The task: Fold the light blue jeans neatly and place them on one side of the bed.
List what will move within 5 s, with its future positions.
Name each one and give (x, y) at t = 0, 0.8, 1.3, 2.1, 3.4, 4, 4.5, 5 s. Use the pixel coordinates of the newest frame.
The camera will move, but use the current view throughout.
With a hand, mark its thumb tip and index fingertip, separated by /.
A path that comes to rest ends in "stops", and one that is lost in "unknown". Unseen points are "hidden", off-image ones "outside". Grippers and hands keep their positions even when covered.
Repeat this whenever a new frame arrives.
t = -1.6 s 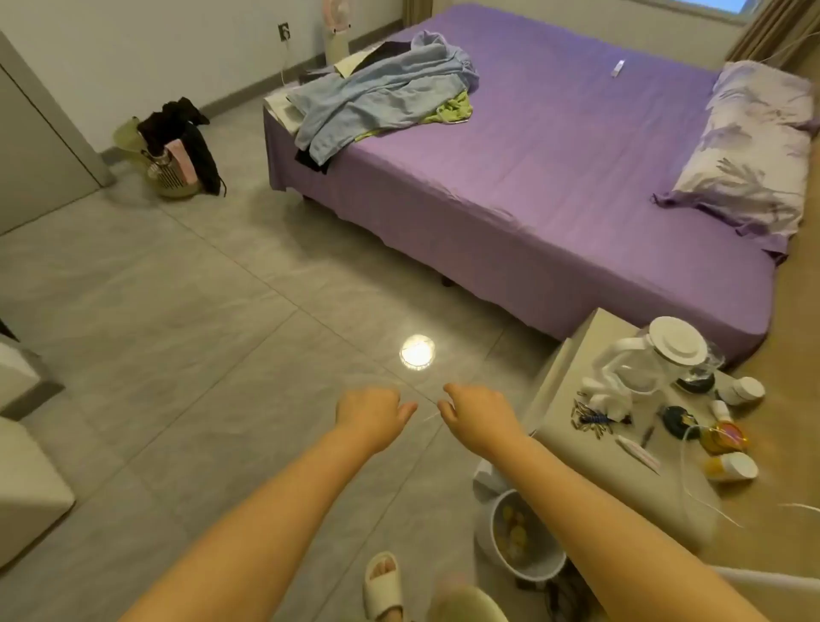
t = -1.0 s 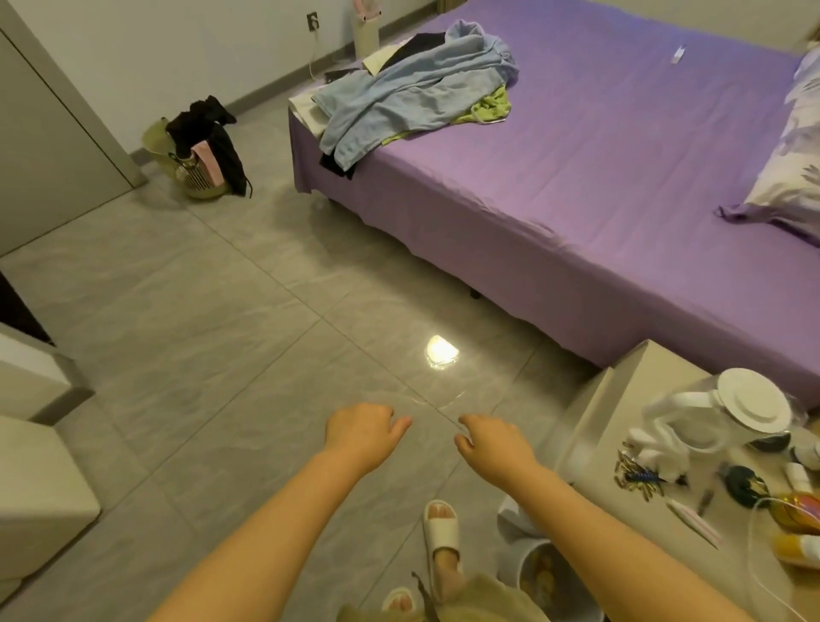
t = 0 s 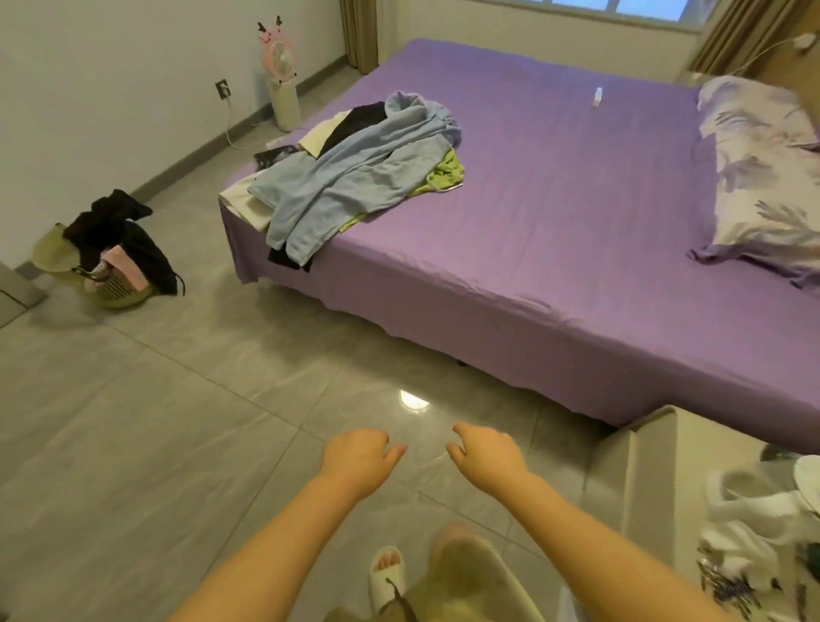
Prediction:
light blue jeans with colorful waist patch: (369, 174) (369, 174) (369, 174) (369, 174) (369, 174) (404, 162) (409, 152) (424, 110)
left hand: (403, 439)/(381, 442) (411, 320)/(393, 329) (379, 257)/(364, 265) (354, 208)/(344, 217) (395, 100)/(389, 112) (401, 90)/(392, 93) (413, 80)/(407, 91) (440, 42)/(445, 24)
right hand: (450, 436)/(457, 433) (436, 310)/(441, 316) (412, 253)/(418, 256) (379, 205)/(386, 212) (411, 100)/(418, 107) (409, 93)/(421, 92) (413, 76)/(412, 74) (446, 30)/(448, 27)

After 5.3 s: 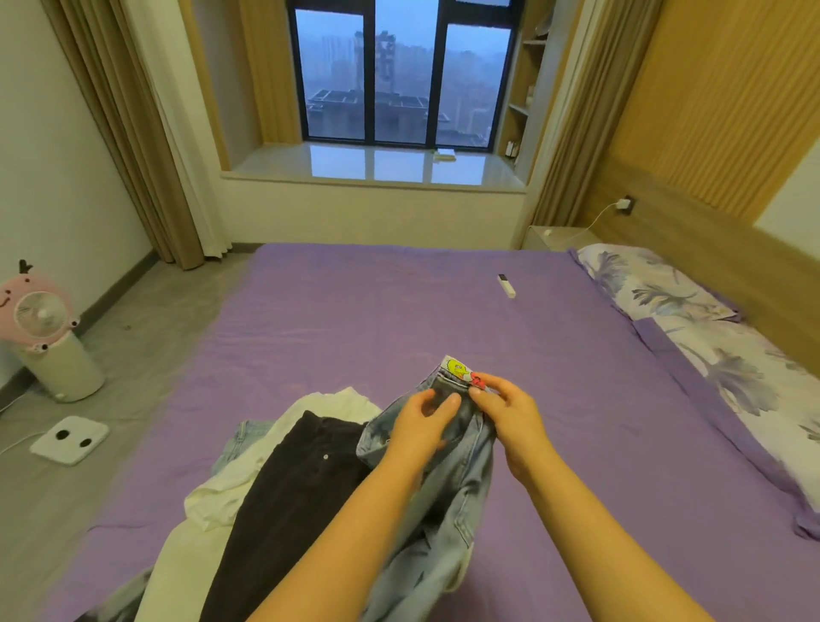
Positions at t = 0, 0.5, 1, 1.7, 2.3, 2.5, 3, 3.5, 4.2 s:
light blue jeans with colorful waist patch: (442, 513) (495, 482) (757, 511) (803, 477) (774, 491) (770, 476) (743, 446) (779, 432) outside
left hand: (457, 394)/(453, 390) (560, 351)/(558, 334) outside (719, 312)/(627, 279) outside outside outside (661, 184)/(664, 191) outside
right hand: (470, 390)/(467, 377) (592, 370)/(589, 343) outside outside outside outside outside outside outside

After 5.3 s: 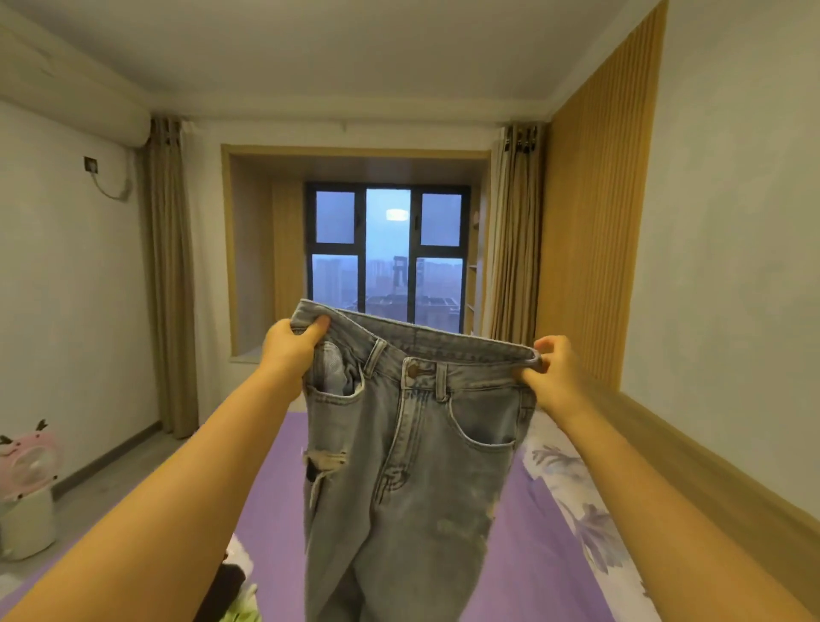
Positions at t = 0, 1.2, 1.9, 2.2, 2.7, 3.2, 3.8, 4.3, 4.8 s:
light blue jeans with colorful waist patch: (410, 487) (424, 416) (405, 490) (406, 479) (392, 458) (374, 490) (346, 510) (404, 498) outside
left hand: (325, 314)/(324, 330) (363, 315)/(355, 330) (402, 406)/(412, 406) (405, 394)/(404, 395) (353, 351)/(368, 352) (374, 388)/(380, 384) (361, 389)/(330, 416) (359, 452)/(338, 432) outside
right hand: (515, 365)/(530, 347) (509, 319)/(510, 323) (412, 422)/(416, 404) (415, 424)/(406, 400) (419, 412)/(420, 399) (359, 432)/(376, 419) (391, 521)/(391, 515) (446, 447)/(446, 438) (432, 612)/(431, 603)

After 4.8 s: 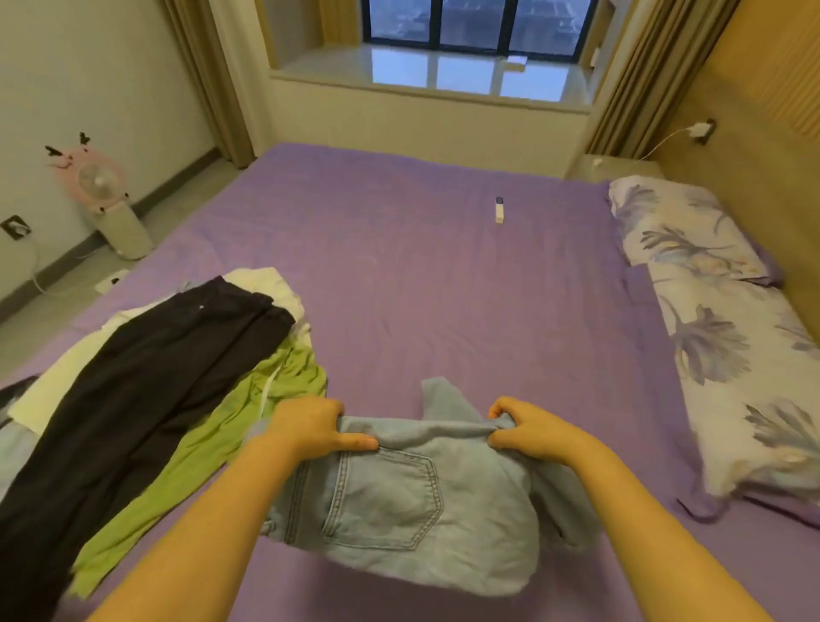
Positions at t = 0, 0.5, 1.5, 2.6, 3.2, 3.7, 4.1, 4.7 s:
light blue jeans with colorful waist patch: (448, 494) (424, 552) (402, 562) (356, 520) (356, 544) (355, 533) (349, 504) (364, 494)
left hand: (375, 442)/(328, 427) (292, 489)/(253, 491) (353, 442)/(361, 418) (508, 448)/(501, 420) (360, 453)/(362, 429) (431, 465)/(438, 450) (505, 417)/(511, 426) (583, 481)/(586, 478)
right hand: (490, 439)/(490, 426) (370, 466)/(374, 458) (386, 433)/(393, 427) (517, 438)/(523, 418) (382, 457)/(387, 439) (470, 458)/(504, 453) (503, 451)/(510, 416) (597, 486)/(592, 483)

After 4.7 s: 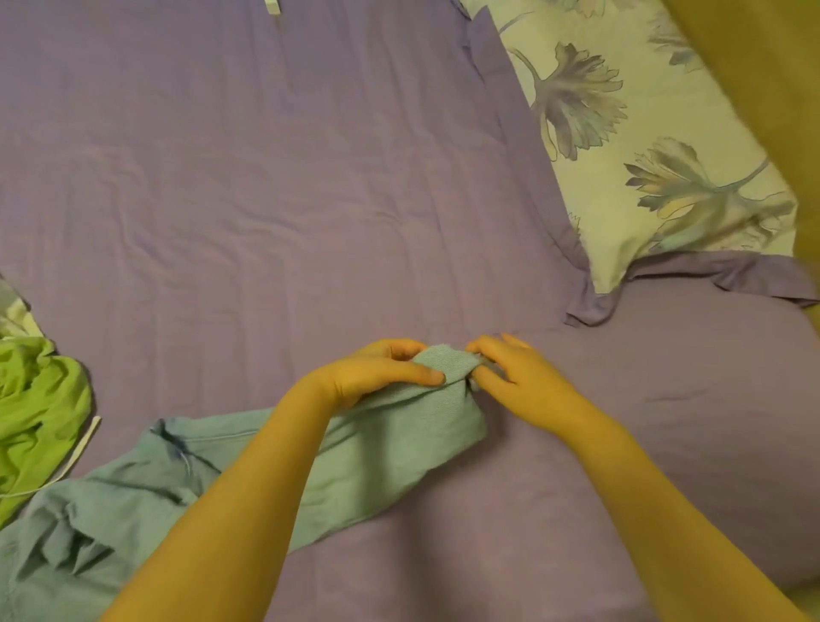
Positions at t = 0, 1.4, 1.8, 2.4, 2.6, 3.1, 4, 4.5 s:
light blue jeans with colorful waist patch: (231, 468) (421, 459) (430, 458) (364, 429) (330, 471) (330, 471) (359, 458) (308, 487)
left hand: (442, 378)/(452, 364) (513, 352)/(504, 347) (557, 343)/(545, 339) (557, 338)/(554, 324) (509, 383)/(511, 376) (451, 424)/(411, 375) (128, 506)/(148, 479) (113, 468)/(134, 460)
right hand: (469, 366)/(462, 367) (595, 373)/(613, 356) (600, 383)/(613, 378) (629, 402)/(646, 392) (579, 403)/(577, 371) (470, 411)/(483, 367) (204, 518)/(193, 481) (163, 417)/(132, 414)

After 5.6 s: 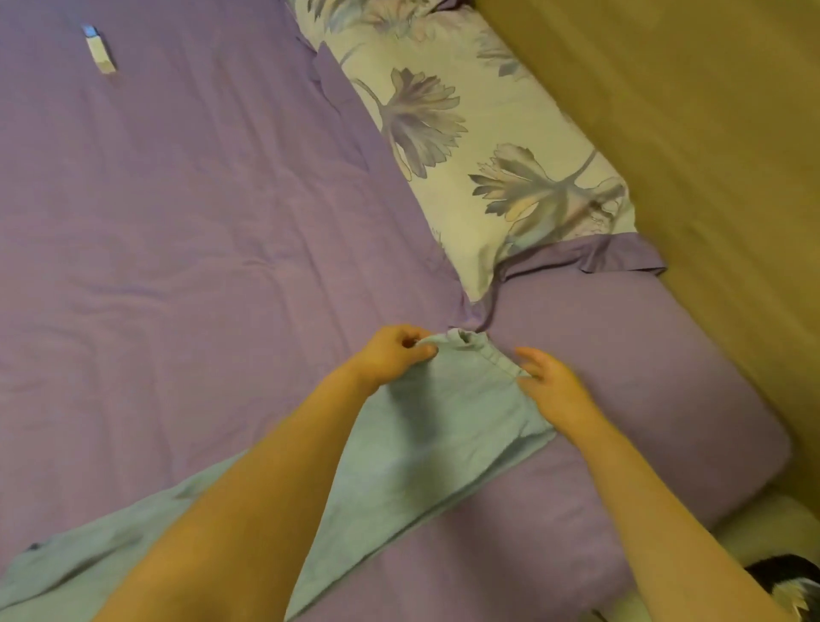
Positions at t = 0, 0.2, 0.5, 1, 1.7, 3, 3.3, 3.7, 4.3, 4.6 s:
light blue jeans with colorful waist patch: (352, 494) (386, 492) (290, 484) (259, 541) (259, 541) (117, 611) outside (203, 571) (312, 509) (298, 516)
left hand: (433, 348)/(432, 355) (470, 343)/(469, 342) (465, 345)/(462, 340) (417, 425)/(418, 388) (162, 571)/(100, 540) outside outside outside (159, 605)/(154, 554) (158, 603)/(126, 557)
right hand: (522, 380)/(511, 352) (534, 393)/(520, 382) (530, 408)/(525, 390) (438, 428)/(447, 376) (191, 577)/(179, 514) outside outside outside/(102, 588) (264, 527)/(284, 474) (206, 562)/(222, 493)

